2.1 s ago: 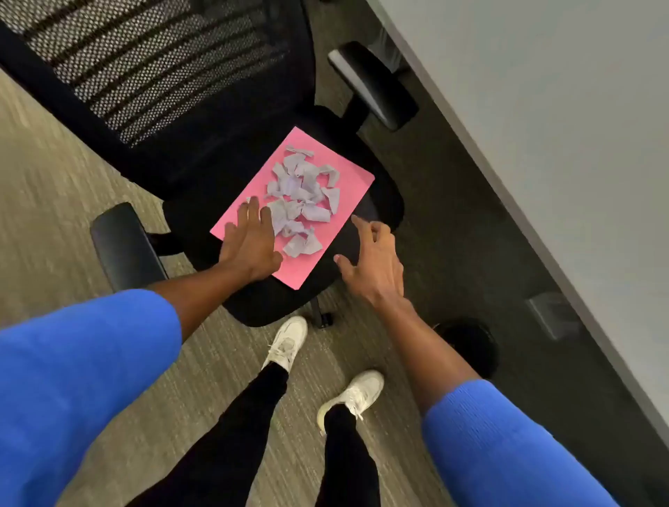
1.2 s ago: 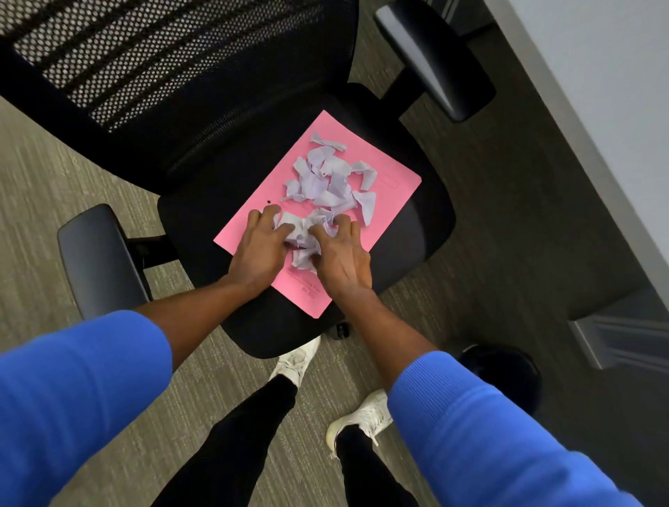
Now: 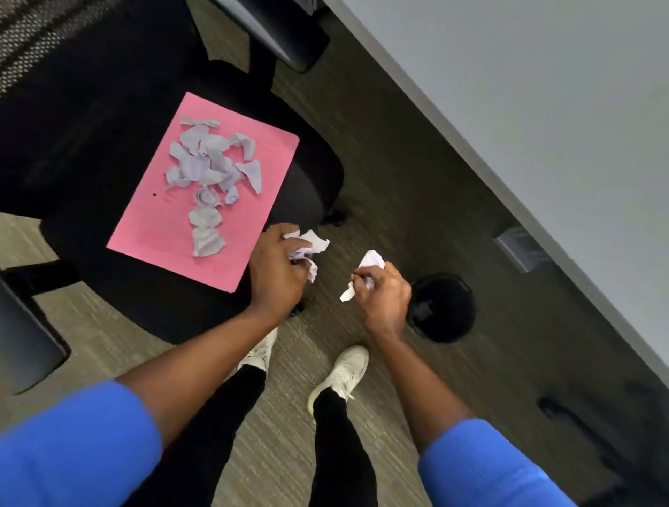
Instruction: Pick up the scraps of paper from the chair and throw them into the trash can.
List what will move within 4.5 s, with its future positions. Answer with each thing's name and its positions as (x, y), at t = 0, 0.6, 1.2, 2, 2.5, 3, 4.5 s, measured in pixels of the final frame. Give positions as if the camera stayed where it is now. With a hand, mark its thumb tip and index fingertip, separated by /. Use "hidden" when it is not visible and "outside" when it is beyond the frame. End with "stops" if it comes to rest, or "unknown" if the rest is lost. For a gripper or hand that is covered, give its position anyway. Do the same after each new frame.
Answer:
bunch of white paper scraps: (306, 249) (458, 319) (457, 295) hidden hidden hidden hidden
bunch of white paper scraps: (365, 272) (473, 328) (463, 314) hidden hidden hidden hidden
bunch of white paper scraps: (207, 227) (207, 227) (207, 227) (207, 227) (207, 227) (207, 227) (205, 210)
bunch of white paper scraps: (209, 170) (209, 170) (209, 170) (209, 170) (209, 170) (209, 170) (240, 201)
left hand: (298, 265)/(311, 248) (442, 320)/(440, 316) (462, 305)/(452, 296) (394, 312)/(394, 313) (282, 275)/(278, 268) (226, 241)/(187, 175) (202, 223)/(203, 215)
right hand: (356, 278)/(357, 272) (464, 330)/(461, 328) (467, 315)/(463, 308) (445, 328)/(444, 322) (348, 266)/(348, 251) (236, 212)/(227, 150) (256, 207)/(257, 204)

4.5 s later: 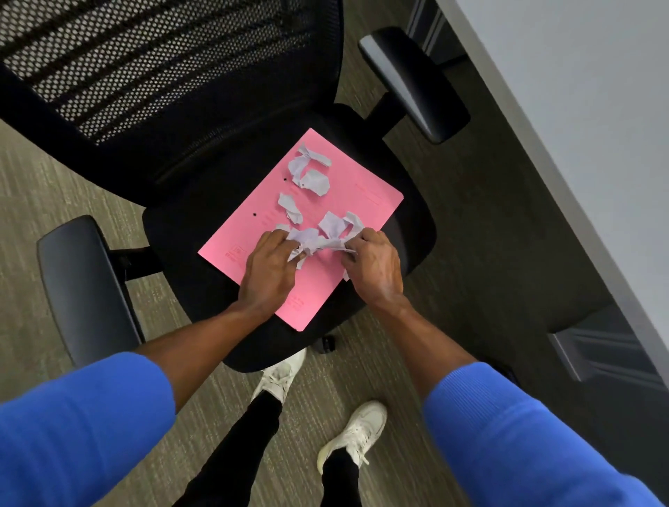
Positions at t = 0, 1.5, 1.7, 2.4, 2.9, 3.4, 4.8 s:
bunch of white paper scraps: (300, 244) (496, 398) (488, 399) (486, 395) hidden hidden hidden
bunch of white paper scraps: (334, 244) (526, 428) (518, 422) hidden hidden hidden hidden
bunch of white paper scraps: (307, 175) (307, 175) (307, 175) (307, 175) (307, 175) (307, 175) (321, 176)
left hand: (294, 256)/(296, 247) (503, 404)/(502, 394) (493, 406)/(488, 396) (489, 408)/(483, 389) (465, 390)/(458, 387) (402, 303)/(400, 303) (314, 200)/(318, 190)
right hand: (349, 254)/(348, 250) (527, 443)/(524, 447) (517, 440)/(517, 442) (510, 418)/(512, 415) (492, 404)/(497, 394) (434, 316)/(452, 299) (339, 247)/(344, 238)

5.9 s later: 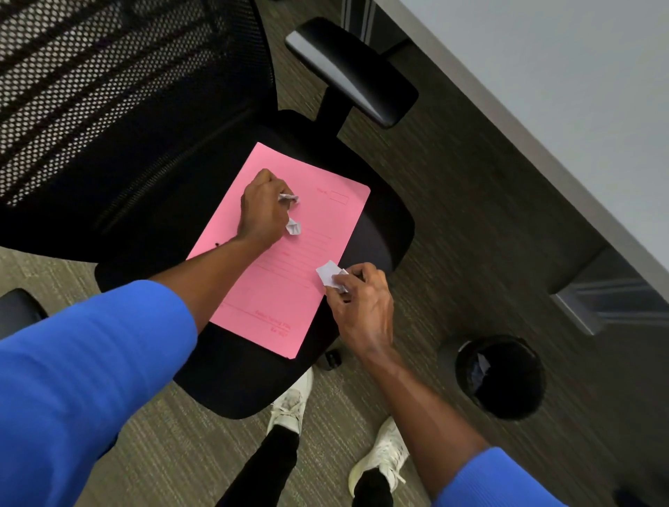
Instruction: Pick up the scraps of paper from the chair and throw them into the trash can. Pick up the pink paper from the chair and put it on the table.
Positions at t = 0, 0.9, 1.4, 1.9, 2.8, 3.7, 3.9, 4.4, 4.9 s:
pink paper folder: (277, 249) (277, 249) (277, 249) (277, 249) (277, 249) (280, 248) (277, 250) (321, 279) (513, 350)
bunch of white paper scraps: (290, 213) (446, 327) (517, 374) (507, 377) hidden hidden hidden hidden hidden
bunch of white paper scraps: (332, 276) (484, 350) (541, 390) hidden hidden hidden hidden hidden hidden
left hand: (283, 203)/(288, 198) (448, 313)/(443, 313) (514, 381)/(521, 373) (514, 383)/(509, 381) (416, 332)/(413, 334) (237, 264)/(202, 242) (233, 264)/(196, 247) (246, 298)/(237, 285) (389, 369)/(379, 339)
right hand: (332, 286)/(339, 274) (484, 360)/(490, 352) (536, 399)/(543, 396) (539, 405)/(535, 399) (455, 339)/(455, 327) (308, 286)/(337, 274) (320, 296)/(335, 277) (386, 336)/(400, 310) (640, 476)/outside

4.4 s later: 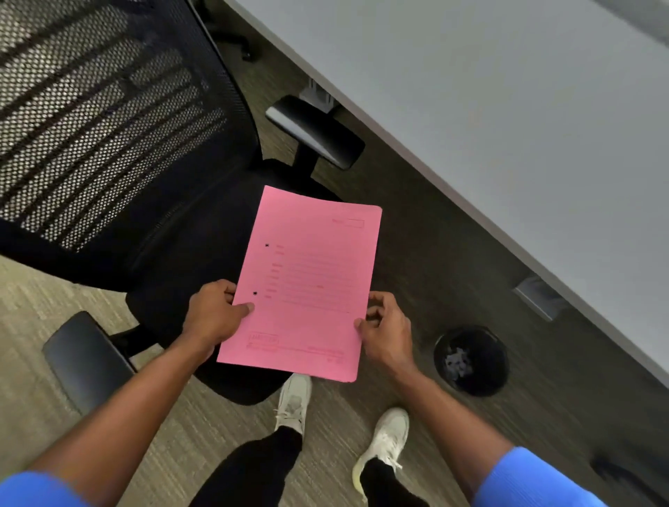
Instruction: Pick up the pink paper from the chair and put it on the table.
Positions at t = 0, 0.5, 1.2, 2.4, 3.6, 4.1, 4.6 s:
pink paper folder: (306, 284) (432, 312) (647, 298) (581, 6) outside outside outside
left hand: (251, 304)/(244, 294) (349, 328)/(342, 310) (527, 309)/(518, 271) outside outside outside outside
right hand: (357, 320)/(365, 300) (502, 373)/(521, 342) outside (637, 67)/outside outside outside outside

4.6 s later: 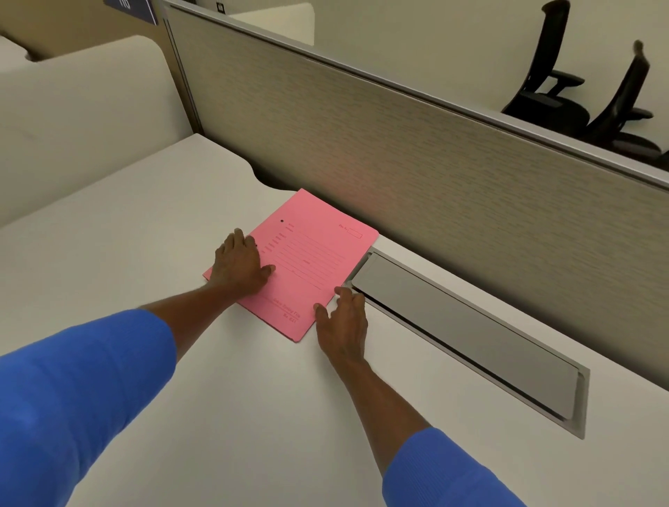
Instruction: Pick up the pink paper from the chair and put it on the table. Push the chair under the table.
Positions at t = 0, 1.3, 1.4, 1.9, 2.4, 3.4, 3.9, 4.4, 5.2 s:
left hand: (271, 267)/(248, 242) outside outside outside unknown
right hand: (317, 304)/(335, 290) outside outside outside unknown

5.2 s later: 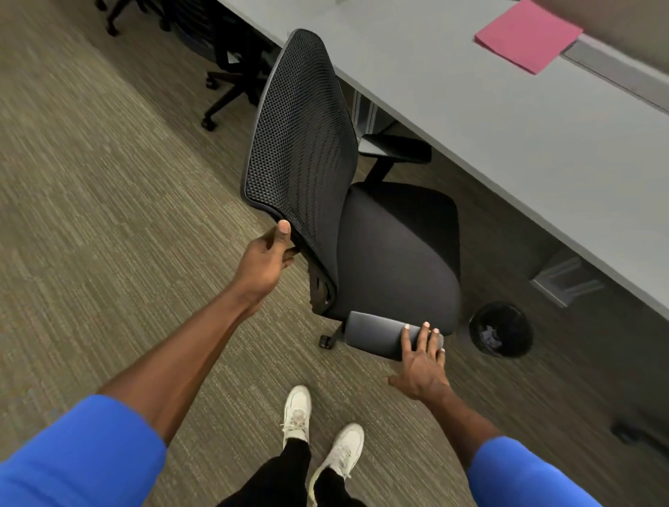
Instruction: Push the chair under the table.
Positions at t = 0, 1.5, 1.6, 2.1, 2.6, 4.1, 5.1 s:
black mesh office chair: (345, 225) (409, 264) (409, 264) (409, 254) (424, 223) (459, 139) (475, 123)
left hand: (288, 220)/(302, 227) (360, 197)/(337, 213) (369, 197)/(347, 202) (357, 189)/(345, 190) (385, 152)/(370, 155) (443, 74)/(425, 86) (469, 64)/(448, 42)
right hand: (386, 375)/(410, 325) (422, 313)/(472, 299) (444, 298)/(484, 298) (459, 269)/(483, 295) (487, 220)/(502, 246) (547, 124)/(542, 152) (543, 97)/(605, 92)

